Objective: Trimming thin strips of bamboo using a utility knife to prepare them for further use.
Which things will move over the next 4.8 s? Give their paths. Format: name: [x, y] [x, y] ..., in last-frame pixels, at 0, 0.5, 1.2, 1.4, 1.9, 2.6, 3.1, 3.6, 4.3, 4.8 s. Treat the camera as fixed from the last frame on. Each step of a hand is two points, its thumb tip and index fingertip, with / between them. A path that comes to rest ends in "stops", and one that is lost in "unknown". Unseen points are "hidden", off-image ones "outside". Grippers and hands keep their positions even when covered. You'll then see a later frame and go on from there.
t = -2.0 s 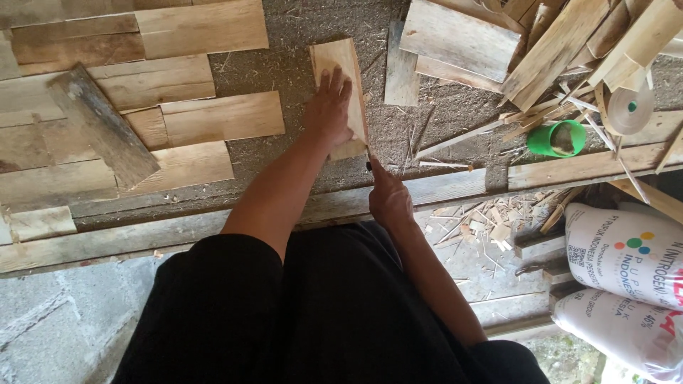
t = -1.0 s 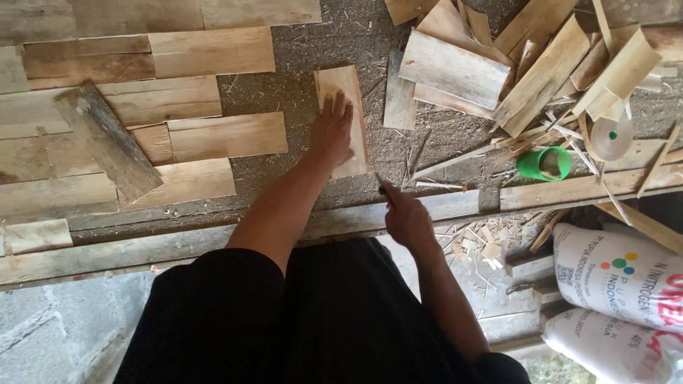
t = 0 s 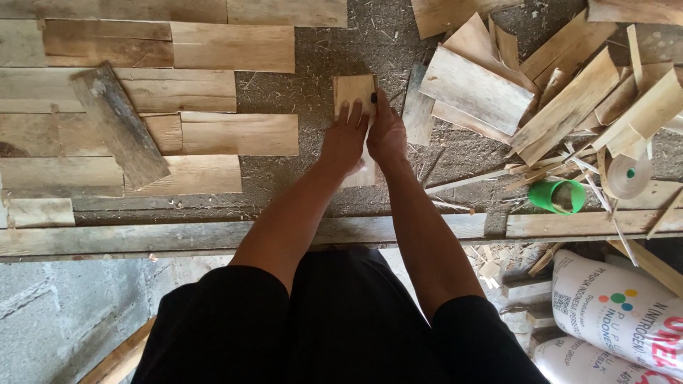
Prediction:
red utility knife: [375, 98] [376, 99] [375, 95] [375, 95] [377, 94] [379, 102] [378, 105] [379, 114] [380, 133] [378, 139]
right hand: [375, 111]/[377, 90] [381, 114]/[380, 91] [375, 113]/[377, 84] [374, 113]/[379, 84] [385, 112]/[379, 81] [383, 114]/[379, 88] [383, 121]/[384, 91] [382, 128]/[383, 97] [383, 145]/[380, 120] [383, 154]/[381, 127]

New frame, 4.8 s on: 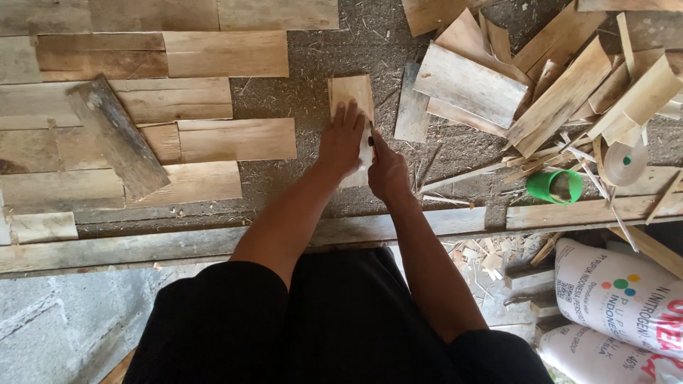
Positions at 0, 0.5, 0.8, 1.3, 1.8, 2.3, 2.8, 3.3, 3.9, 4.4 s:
red utility knife: [371, 141] [374, 157] [375, 168] [375, 193] [379, 204] [365, 103] [362, 95] [364, 95] [366, 96] [367, 107]
right hand: [377, 156]/[373, 130] [381, 175]/[374, 151] [379, 185]/[375, 157] [384, 219]/[377, 186] [388, 226]/[379, 197] [369, 117]/[371, 97] [365, 110]/[373, 87] [371, 114]/[371, 89] [375, 114]/[370, 85] [373, 124]/[371, 94]

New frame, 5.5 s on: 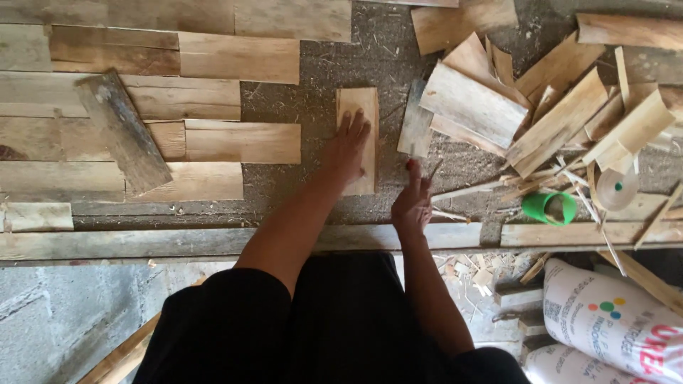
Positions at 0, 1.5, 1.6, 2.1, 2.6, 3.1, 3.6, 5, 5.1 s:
red utility knife: [411, 166] [433, 222] [433, 222] [433, 222] [433, 222] [433, 222] [433, 222] [438, 174] [436, 174]
pale wide bamboo strip: [356, 141] [373, 160] [376, 164] [378, 188] [368, 188] [354, 166] [356, 162] [410, 126] [410, 126]
thin bamboo sliver: hidden [398, 153] [400, 158] [408, 188] [443, 176] [475, 161] [480, 154] stops
left hand: [361, 177]/[367, 119] [362, 169]/[361, 156] [361, 172]/[358, 154] [370, 196]/[374, 182] [357, 197]/[354, 178] [342, 178]/[336, 164] [344, 170]/[340, 155] [350, 155]/[356, 124] [346, 150]/[355, 122]
right hand: [413, 187]/[414, 159] [393, 195]/[383, 193] [405, 184]/[391, 182] [423, 186]/[414, 175] [467, 167]/[454, 172] [467, 158]/[451, 157] [370, 190]/[374, 186] [434, 173]/[446, 173] [423, 170]/[440, 169]

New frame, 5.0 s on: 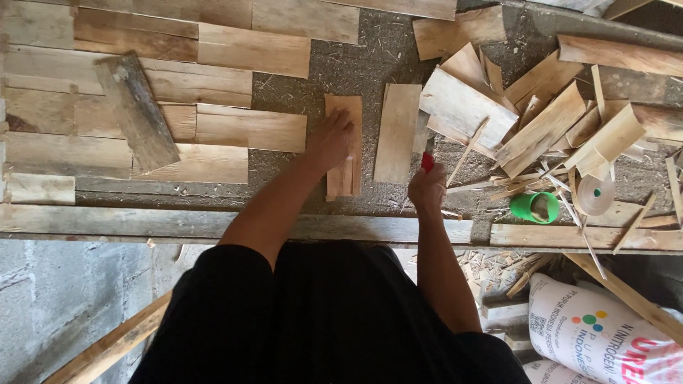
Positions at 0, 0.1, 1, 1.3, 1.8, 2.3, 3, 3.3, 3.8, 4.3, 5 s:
red utility knife: [427, 162] [424, 159] [355, 101] [355, 99] [351, 98] [353, 106] [369, 100] [357, 100] stops
right hand: [422, 171]/[434, 171] [413, 166]/[428, 166] [367, 125]/[364, 107] [364, 118]/[363, 107] [369, 121]/[362, 103] [369, 124]/[363, 114] [380, 122]/[382, 102] [369, 124]/[371, 106] [369, 126]/[370, 108] [366, 111]/[360, 102] [366, 118]/[361, 104]

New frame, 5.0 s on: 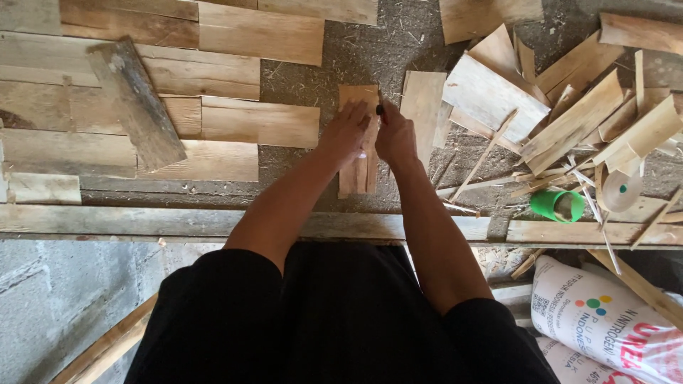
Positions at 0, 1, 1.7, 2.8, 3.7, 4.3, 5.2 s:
red utility knife: [381, 111] [385, 139] [382, 113] [383, 117] [393, 182] [362, 198] [379, 195]
left hand: [361, 150]/[369, 112] [358, 152]/[370, 117] [360, 155]/[368, 115] [359, 152]/[372, 114] [359, 146]/[368, 127] [351, 184]/[370, 141] [352, 186]/[370, 139]
right hand: [386, 118]/[381, 101] [392, 150]/[386, 134] [388, 128]/[386, 104] [389, 123]/[383, 110] [395, 192]/[398, 183] [380, 198]/[370, 195] [394, 193]/[380, 191]

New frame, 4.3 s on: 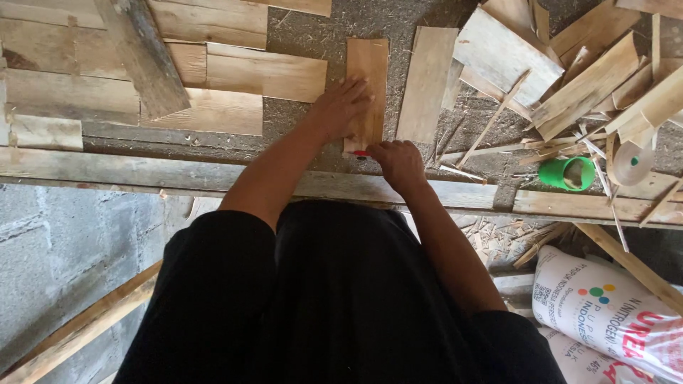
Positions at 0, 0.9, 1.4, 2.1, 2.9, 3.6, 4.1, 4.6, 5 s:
red utility knife: [363, 154] [380, 152] [392, 154] [389, 129] [389, 148] [402, 159] [415, 168] [419, 171] [431, 178]
reddish-brown wide bamboo strip: [366, 96] [366, 94] [367, 95] [369, 99] [366, 121] [378, 126] [384, 134] [394, 142] [402, 152]
left hand: [353, 142]/[373, 96] [353, 143]/[373, 93] [363, 136]/[376, 91] [345, 166]/[339, 157] [338, 153]/[341, 153] [354, 129]/[358, 131] [361, 84]/[373, 92] [375, 81]/[373, 81] [378, 98]/[380, 102]
right hand: [381, 154]/[371, 151] [396, 151]/[381, 149] [398, 162]/[394, 161] [376, 141]/[385, 147] [380, 165]/[390, 166] [389, 173]/[394, 172] [404, 182]/[408, 177] [411, 184]/[417, 181] [421, 188]/[429, 190]

